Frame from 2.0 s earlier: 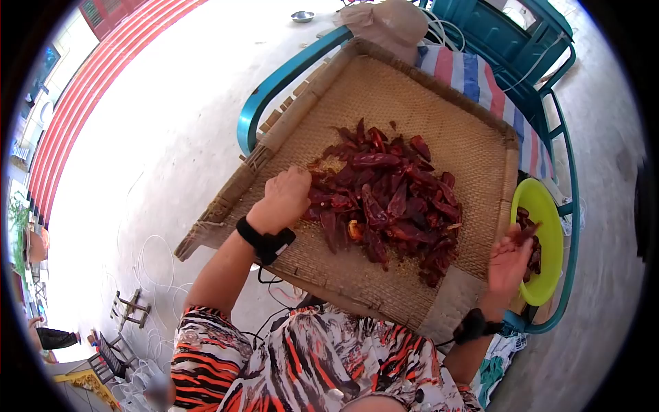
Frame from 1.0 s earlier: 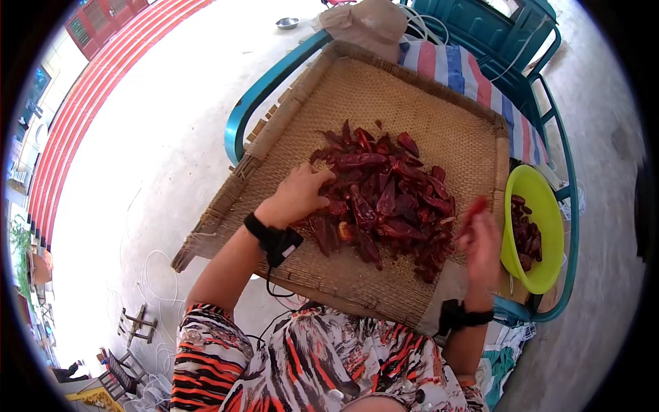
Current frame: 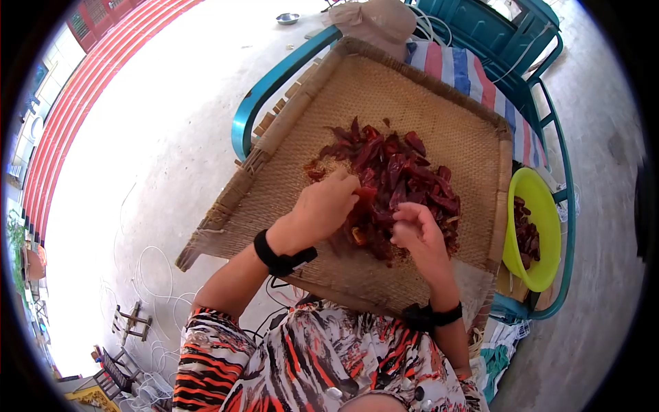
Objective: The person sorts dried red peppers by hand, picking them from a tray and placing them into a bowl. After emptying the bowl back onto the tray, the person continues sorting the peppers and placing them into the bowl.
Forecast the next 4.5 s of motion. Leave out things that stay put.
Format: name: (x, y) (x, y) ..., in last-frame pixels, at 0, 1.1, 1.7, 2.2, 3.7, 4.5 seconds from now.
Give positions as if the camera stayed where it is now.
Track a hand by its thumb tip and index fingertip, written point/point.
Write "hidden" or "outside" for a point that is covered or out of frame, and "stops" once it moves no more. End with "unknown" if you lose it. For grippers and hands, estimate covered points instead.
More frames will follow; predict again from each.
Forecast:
pile of dried red peppers: (391, 185) (391, 185) (391, 185) (400, 198) (411, 205) (411, 205)
left hand: (353, 198)/(352, 191) (411, 252)/(423, 229) (358, 179)/(358, 145) (360, 182)/(364, 154) (365, 227)/(377, 212) (368, 236)/(376, 220)
right hand: (401, 224)/(399, 210) (440, 250)/(433, 236) (514, 254)/(507, 247) (484, 263)/(480, 255) (507, 238)/(499, 231) (431, 242)/(432, 234)

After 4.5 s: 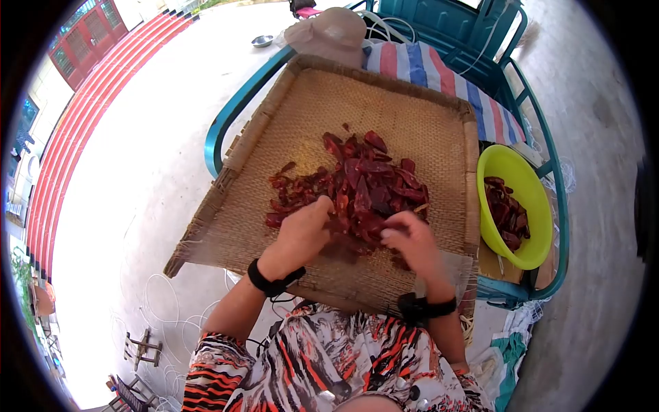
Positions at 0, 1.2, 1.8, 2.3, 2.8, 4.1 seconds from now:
dried red pepper: hidden (293, 226) (335, 232) hidden hidden hidden
dried red pepper: hidden hidden hidden (291, 215) (410, 208) hidden
left hand: (324, 231)/(329, 215) (287, 231)/(289, 218) (324, 238)/(316, 222) (283, 231)/(279, 221) (326, 238)/(333, 223) (376, 143)/(366, 123)
right hand: (388, 231)/(389, 223) (437, 225)/(429, 217) (337, 245)/(335, 231) (469, 214)/(459, 204) (420, 223)/(419, 210) (454, 248)/(462, 228)

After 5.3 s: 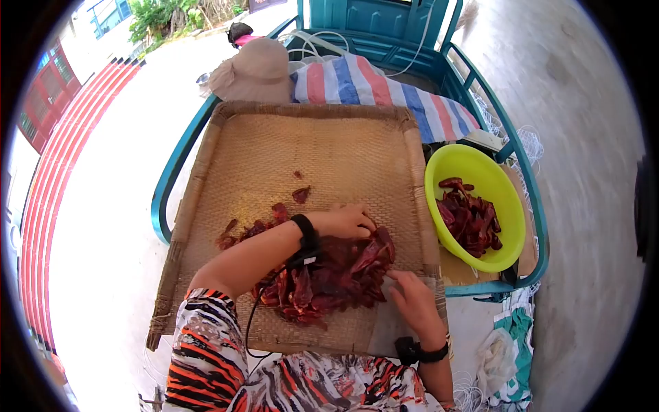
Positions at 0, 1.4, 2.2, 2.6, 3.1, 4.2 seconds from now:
pile of dried red peppers: (324, 270) (310, 256) stops
dried red pepper: hidden hidden (369, 275) (478, 215) hidden hidden
dried red pepper: hidden hidden hidden hidden (356, 301) (497, 266)
left hand: (365, 237)/(372, 228) (354, 264)/(359, 249) (351, 277)/(343, 265) (299, 209)/(301, 197) (319, 234)/(322, 215) (310, 310)/(309, 290)
right hand: (394, 291)/(392, 275) (382, 274)/(379, 258) (370, 280)/(367, 269) (446, 251)/(439, 241) (372, 309)/(378, 298) (487, 256)/(498, 244)

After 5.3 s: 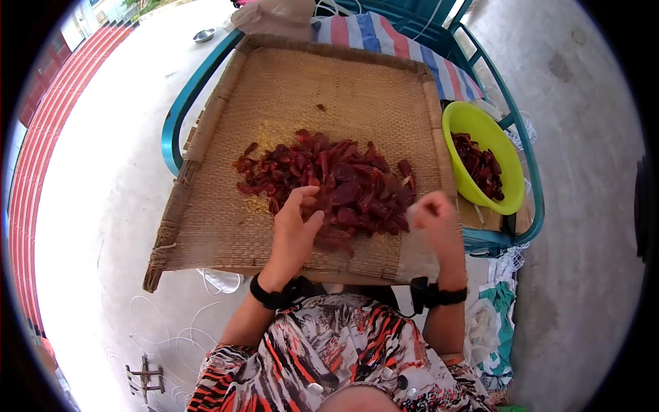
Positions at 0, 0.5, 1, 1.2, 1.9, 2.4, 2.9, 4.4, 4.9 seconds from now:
dried red pepper: hidden (367, 210) (494, 151) hidden hidden hidden hidden hidden hidden
dried red pepper: hidden hidden hidden hidden (364, 208) (458, 162) hidden hidden hidden
dried red pepper: hidden hidden hidden hidden hidden hidden hidden (369, 196) (466, 147)
left hand: (321, 213)/(316, 190) (357, 224)/(357, 201) (352, 230)/(356, 207) (352, 229)/(355, 207) (355, 213)/(354, 202) (340, 212)/(336, 198) (348, 220)/(352, 206) (361, 202)/(364, 188) (342, 242)/(346, 216)
right hand: (412, 208)/(417, 209) (373, 221)/(371, 209) (499, 168)/(494, 165) (415, 231)/(415, 218) (450, 189)/(450, 177) (474, 173)/(474, 168) (378, 205)/(376, 186) (386, 194)/(381, 189) (475, 165)/(468, 162)

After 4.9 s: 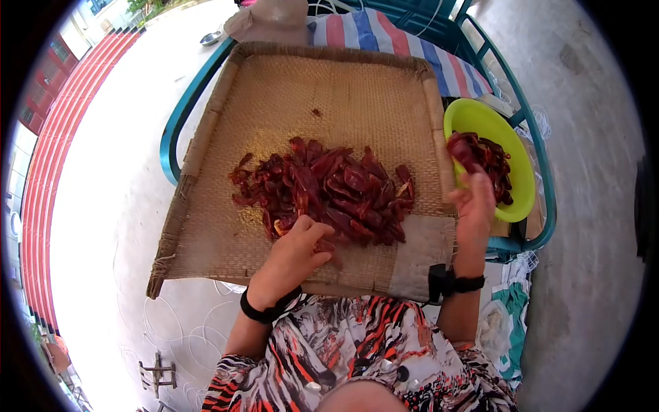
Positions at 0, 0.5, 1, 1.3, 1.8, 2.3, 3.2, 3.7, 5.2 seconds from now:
dried red pepper: hidden hidden hidden (347, 229) (492, 156) hidden hidden hidden hidden
left hand: (326, 256)/(330, 231) (317, 233)/(319, 216) (322, 225)/(313, 200) (339, 229)/(336, 220) (314, 228)/(320, 207) (327, 225)/(323, 217) (308, 235)/(311, 222) (311, 244)/(315, 222) (362, 251)/(361, 234)
right hand: (472, 174)/(466, 169) (373, 217)/(366, 206) (370, 215)/(365, 200) (352, 236)/(352, 221) (484, 172)/(470, 164) (349, 226)/(348, 214) (342, 227)/(340, 213) (374, 205)/(374, 193) (414, 230)/(417, 213)

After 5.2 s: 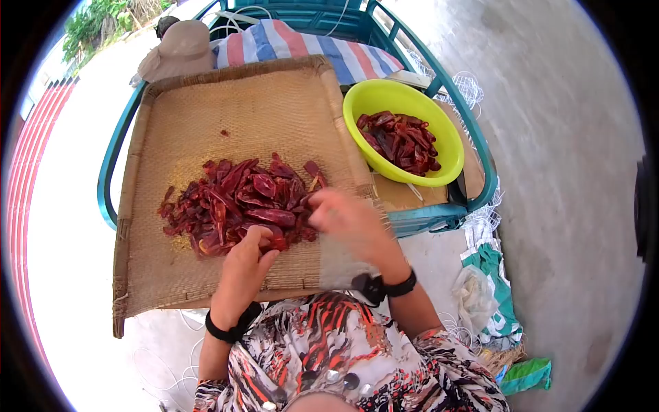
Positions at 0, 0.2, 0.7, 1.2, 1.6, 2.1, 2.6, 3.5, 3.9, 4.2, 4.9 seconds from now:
dried red pepper: (274, 239) (293, 241) (424, 126) hidden hidden hidden hidden hidden hidden hidden hidden
dried red pepper: hidden hidden hidden (228, 209) (266, 222) hidden hidden hidden hidden hidden hidden
orange-tipped dried red pepper: hidden hidden hidden hidden hidden hidden hidden (210, 253) (218, 256) (240, 236) hidden
left hand: (274, 251)/(268, 235) (289, 253)/(284, 233) (219, 234)/(206, 214) (225, 215)/(224, 202) (253, 229)/(258, 211) (239, 227)/(235, 207) (224, 242)/(214, 220) (199, 251)/(192, 245) (208, 241)/(199, 238) (242, 244)/(235, 238) (215, 260)/(211, 253)
right hand: (314, 219)/(319, 202) (296, 250)/(301, 243) (405, 169)/(396, 164) (337, 215)/(329, 209) (279, 230)/(277, 221) (331, 187)/(330, 172) (317, 197)/(315, 188) (274, 194)/(277, 184) (324, 162)/(322, 156) (243, 236)/(240, 226) (292, 197)/(288, 187)

